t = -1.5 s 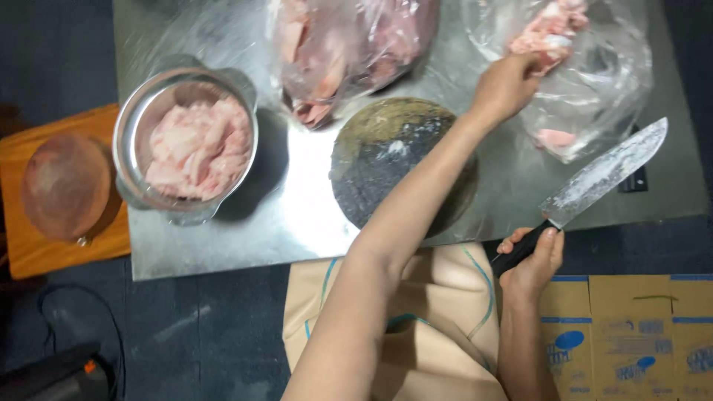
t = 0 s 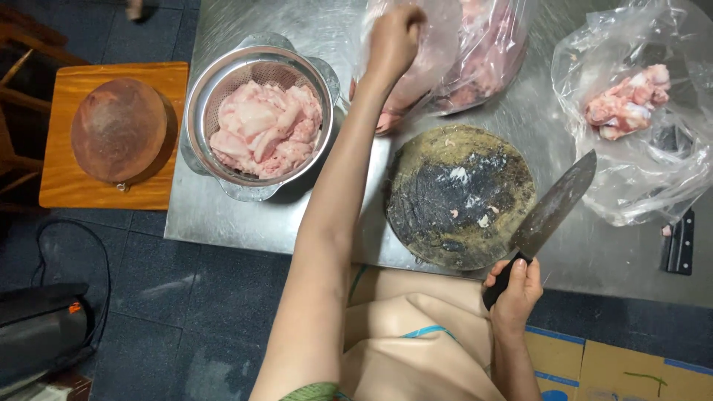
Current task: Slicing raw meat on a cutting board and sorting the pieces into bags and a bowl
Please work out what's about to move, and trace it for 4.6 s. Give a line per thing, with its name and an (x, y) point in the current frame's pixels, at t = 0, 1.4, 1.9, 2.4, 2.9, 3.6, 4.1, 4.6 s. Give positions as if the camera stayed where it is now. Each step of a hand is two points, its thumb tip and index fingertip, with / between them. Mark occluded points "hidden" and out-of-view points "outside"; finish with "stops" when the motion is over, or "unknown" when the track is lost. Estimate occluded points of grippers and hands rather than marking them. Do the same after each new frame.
black-handled kitchen knife: (544, 223) (547, 223) (522, 231) (467, 246) (446, 241) (446, 246) (479, 251) (442, 238)
clear plastic bag of pork pieces: (407, 67) (382, 129) stops
thick streaky pork slab: hidden (411, 70) (449, 193) (456, 193) (452, 193) (452, 193) (448, 196) (424, 201)
left hand: (405, 33)/(416, 37) (418, 100)/(412, 99) (425, 210)/(415, 203) (428, 215)/(425, 209) (424, 219)/(421, 215) (420, 221)/(418, 215) (432, 225)/(411, 210) (395, 229)/(394, 222)
right hand: (520, 260)/(510, 269) (521, 266)/(514, 273) (506, 286)/(531, 257) (487, 307)/(485, 273) (465, 298)/(458, 263) (472, 305)/(465, 265) (496, 317)/(497, 277) (469, 287)/(463, 251)

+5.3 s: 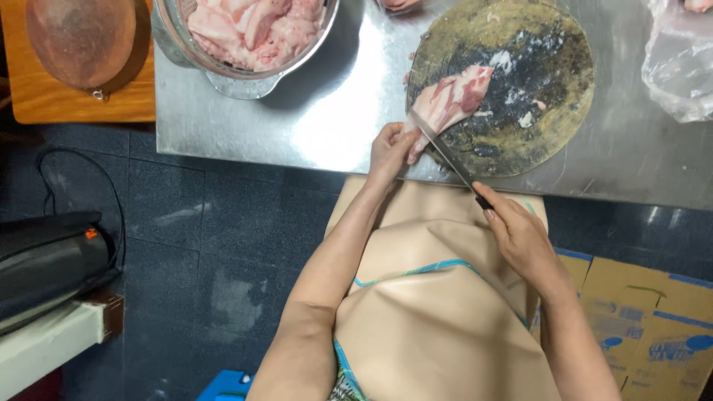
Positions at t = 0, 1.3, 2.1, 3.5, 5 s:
thick streaky pork slab: (449, 104) (450, 107) (448, 111) (449, 113) (462, 118)
left hand: (417, 136)/(412, 131) (422, 142)/(418, 139) (418, 153)/(416, 153) (408, 151)/(405, 154) (452, 160)/(446, 166)
right hand: (486, 212)/(472, 185) (477, 202)/(464, 183) (476, 203)/(465, 180) (473, 186)/(469, 163) (483, 192)/(480, 162)

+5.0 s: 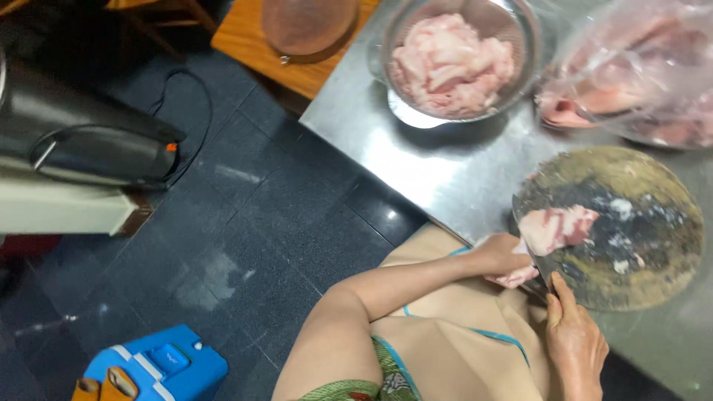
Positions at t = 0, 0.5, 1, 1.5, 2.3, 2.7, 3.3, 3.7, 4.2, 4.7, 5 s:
black-handled kitchen knife: (537, 261) (549, 270) (540, 277) (544, 273) (556, 258) (616, 272) (636, 354) (632, 347) (657, 303) (618, 281) (614, 278)
thick streaky pork slab: (555, 229) (555, 229) (547, 229) (550, 225) (551, 216) (612, 217) (601, 199) (616, 174) (435, 20) stops
flat white piece of pork skin: hidden hidden hidden hidden hidden (481, 206) (563, 212) stops
left hand: (528, 259)/(516, 262) (529, 258)/(515, 261) (509, 249)/(495, 251) (500, 239)/(489, 242) (501, 242)/(492, 244) (477, 195)/(468, 197) (598, 221)/(623, 198) (670, 171)/(662, 156) (527, 76)/(525, 48) (584, 272)/(608, 268) (571, 278)/(604, 272)
right hand: (549, 300)/(557, 274) (561, 308)/(569, 283) (558, 309)/(566, 285) (566, 308)/(570, 289) (565, 293)/(570, 272) (616, 313)/(621, 294) outside/(652, 399) (626, 400)/(647, 388) (610, 335)/(645, 323) (602, 310)/(625, 298) (596, 306)/(620, 291)

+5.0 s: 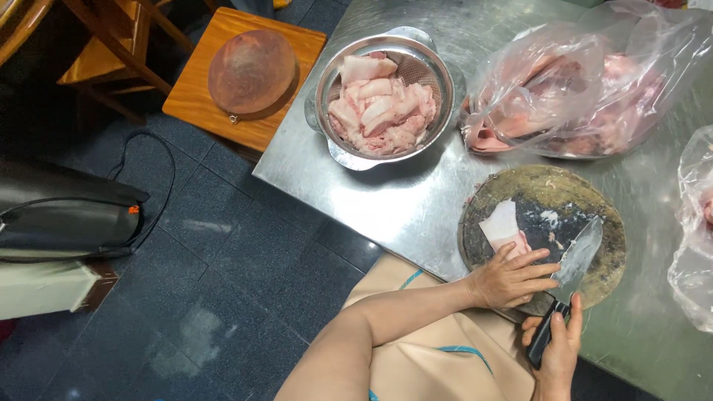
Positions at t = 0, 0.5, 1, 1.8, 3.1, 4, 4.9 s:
black-handled kitchen knife: (568, 284) (567, 282) (566, 280) (564, 281) (528, 280) (489, 289) (481, 269)
flat white piece of pork skin: (504, 228) (504, 228) (504, 228) (512, 248) (502, 234) (479, 243) (479, 244)
left hand: (530, 290)/(555, 281) (529, 288)/(552, 278) (531, 287)/(550, 278) (508, 233)/(518, 223) (485, 238)/(490, 234) (452, 261)/(451, 263) (454, 262)/(450, 264)
right hand: (558, 314)/(576, 296) (558, 314)/(576, 294) (558, 313)/(575, 294) (558, 316)/(574, 295) (518, 347)/(542, 316) (507, 350)/(505, 321) (501, 319)/(500, 295)

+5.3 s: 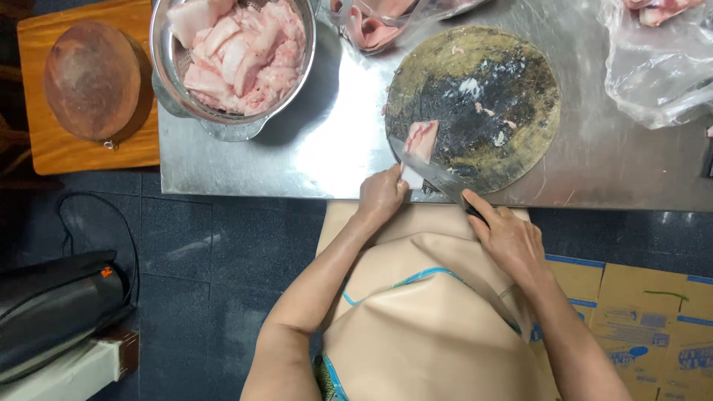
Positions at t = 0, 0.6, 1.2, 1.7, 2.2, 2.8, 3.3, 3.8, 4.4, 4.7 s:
black-handled kitchen knife: (435, 176) (436, 168) (435, 160) (446, 162) (454, 161) (466, 170) (463, 145) (501, 150) (509, 146) (508, 147)
flat white piece of pork skin: (417, 156) (417, 159) (417, 168) (423, 174) (426, 174) (434, 181) (374, 119) (215, 12) (219, 16) (219, 16)
small square chunk of pork fat: hidden hidden (419, 135) (418, 137) (428, 136) (441, 141) (447, 92) (447, 92) (446, 66) (247, 60)
left hand: (400, 180)/(398, 181) (407, 186)/(401, 186) (406, 185)/(401, 186) (416, 191)/(411, 191) (417, 193)/(412, 193) (425, 199)/(421, 197) (363, 131)/(366, 128) (236, 51)/(231, 26) (432, 77)/(439, 58) (263, 62)/(234, 26)
right hand: (473, 218)/(468, 195) (467, 211)/(464, 187) (463, 197)/(460, 174) (472, 198)/(468, 174) (479, 197)/(473, 174) (484, 193)/(479, 173) (494, 180)/(482, 159) (508, 187)/(508, 164) stops

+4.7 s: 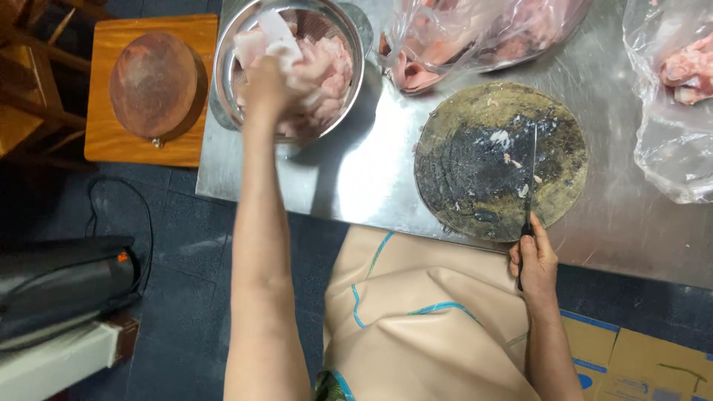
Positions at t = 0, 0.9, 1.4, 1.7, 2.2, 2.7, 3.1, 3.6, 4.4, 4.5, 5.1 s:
black-handled kitchen knife: (531, 195) (518, 193) (521, 192) (521, 192) (516, 191) (519, 190) (525, 193) (520, 211) (458, 157) (457, 155) (533, 207)
clear plastic bag of pork pieces: (435, 40) (447, 31) (440, 30) (445, 19) (415, 61) stops
small square chunk of pork fat: (296, 84) (306, 89) (311, 92) stops
narrow pink pork strip: hidden hidden hidden hidden hidden hidden outside (472, 157) (475, 158) (475, 157) (471, 161)
left hand: (309, 86)/(290, 53) outside (396, 64)/(402, 64) (422, 22)/(419, 2) (442, 15)/(446, 19) (445, 33)/(438, 39) outside (460, 161)/(457, 146) (448, 181)/(450, 173) (450, 180)/(449, 173) (471, 170)/(445, 166)
right hand: (526, 236)/(530, 214) (518, 237)/(523, 213) (519, 240)/(524, 215) (520, 240)/(526, 215) (516, 238)/(523, 214) (517, 238)/(523, 214) (521, 234)/(525, 213) (513, 264)/(530, 237) (479, 218)/(470, 180) (479, 217)/(472, 178) (534, 269)/(549, 228)

